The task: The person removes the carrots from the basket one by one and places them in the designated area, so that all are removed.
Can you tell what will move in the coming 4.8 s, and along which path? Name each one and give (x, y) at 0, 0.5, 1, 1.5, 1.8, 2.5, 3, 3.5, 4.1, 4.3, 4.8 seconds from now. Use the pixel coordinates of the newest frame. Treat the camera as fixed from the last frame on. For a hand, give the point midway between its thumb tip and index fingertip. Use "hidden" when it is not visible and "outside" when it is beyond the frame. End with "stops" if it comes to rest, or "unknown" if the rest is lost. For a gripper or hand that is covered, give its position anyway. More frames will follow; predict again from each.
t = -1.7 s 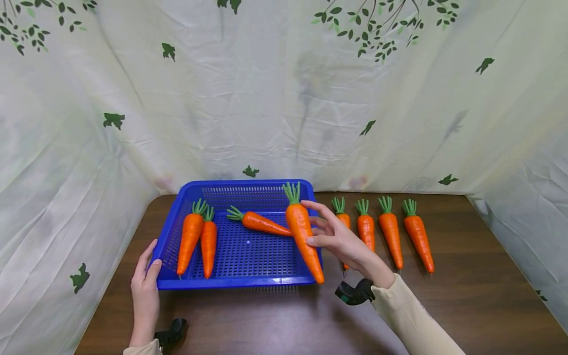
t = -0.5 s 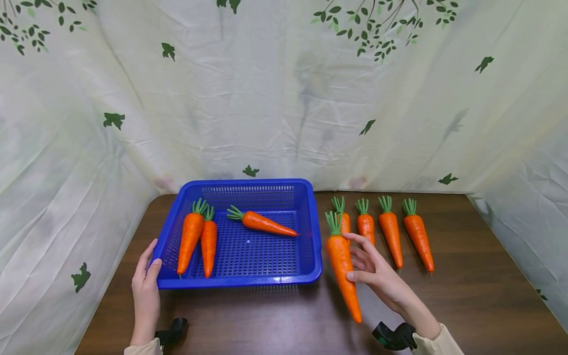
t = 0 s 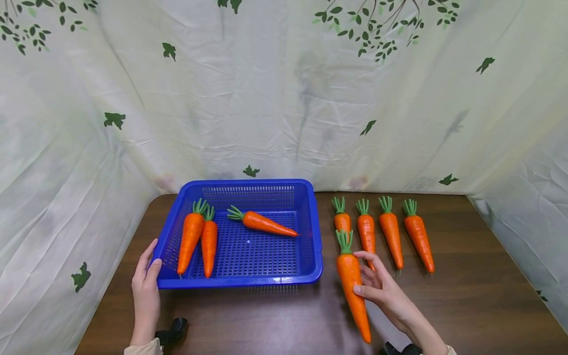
orange carrot with green top: (352, 287) (355, 304) (353, 312) (353, 316) (352, 319) (352, 316) (355, 316) stops
right hand: (345, 269) (346, 288) (345, 298) (344, 303) (344, 305) (343, 303) (345, 301) (348, 299) (353, 284) (350, 277) (338, 255)

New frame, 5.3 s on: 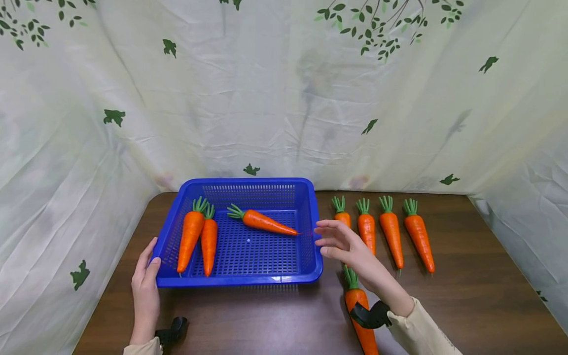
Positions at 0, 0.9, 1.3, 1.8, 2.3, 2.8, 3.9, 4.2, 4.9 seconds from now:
orange carrot with green top: (262, 222) (262, 222) (262, 222) (262, 222) (261, 222) (260, 224) (249, 206) (257, 203) (289, 208)
right hand: (311, 235) (266, 208) (255, 203) (247, 206) (248, 211) (248, 218) (239, 194) (250, 188) (284, 192)

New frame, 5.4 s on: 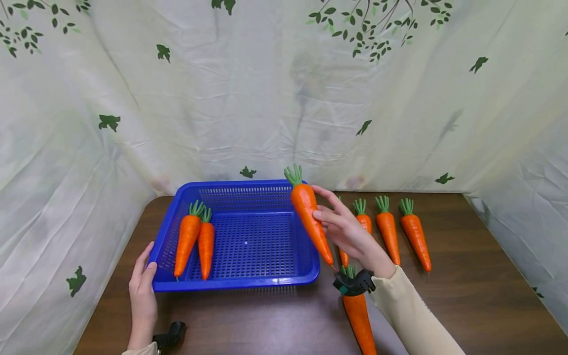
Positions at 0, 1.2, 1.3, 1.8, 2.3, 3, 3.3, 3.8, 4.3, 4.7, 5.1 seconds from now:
orange carrot with green top: (309, 216) (346, 233) (348, 235) (361, 247) (377, 268) (387, 296) (389, 305) (386, 315) (384, 317) (382, 315) (380, 315)
right hand: (305, 200) (344, 215) (346, 217) (358, 229) (375, 249) (384, 276) (386, 287) (384, 301) (382, 306) stops

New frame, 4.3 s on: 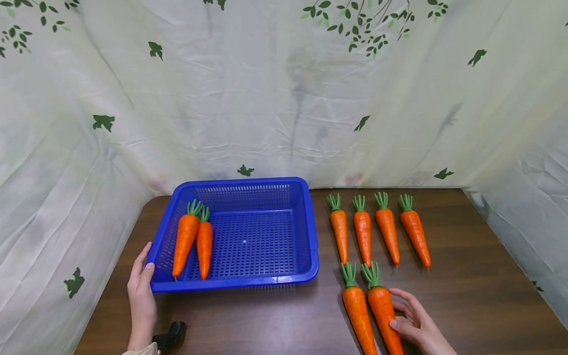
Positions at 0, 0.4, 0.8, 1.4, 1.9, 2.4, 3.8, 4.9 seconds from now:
orange carrot with green top: (383, 314) (380, 311) (379, 310) (378, 308) (376, 310) (370, 304) stops
right hand: (381, 303) (376, 302) (377, 303) (373, 302) (377, 296) (379, 283) (323, 237) (251, 218)

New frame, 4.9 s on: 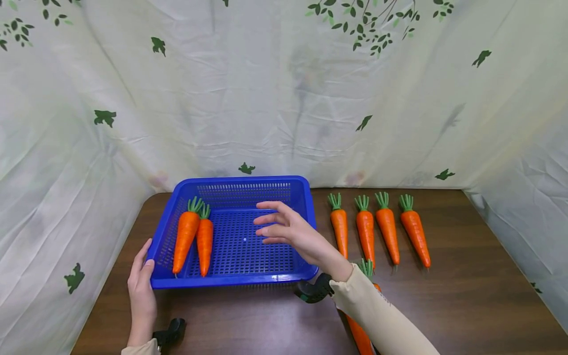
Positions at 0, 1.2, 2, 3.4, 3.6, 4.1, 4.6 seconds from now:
orange carrot with green top: (186, 235) (186, 235) (186, 235) (189, 226) (189, 224) (203, 217) (226, 216)
right hand: (252, 216) (206, 227) (187, 227) (176, 223) (177, 221) (197, 208) (223, 205)

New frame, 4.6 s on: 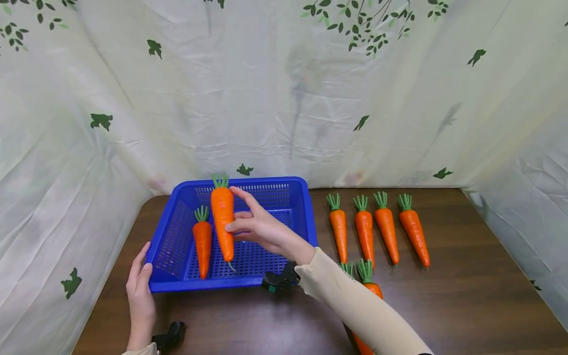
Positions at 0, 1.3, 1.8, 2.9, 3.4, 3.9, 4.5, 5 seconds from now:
orange carrot with green top: (224, 218) (305, 234) (332, 245) (389, 271) (402, 287) (402, 301) (398, 306) (395, 306)
right hand: (221, 207) (304, 223) (329, 230) (385, 251) (398, 267) (397, 280) (390, 288) (389, 290)

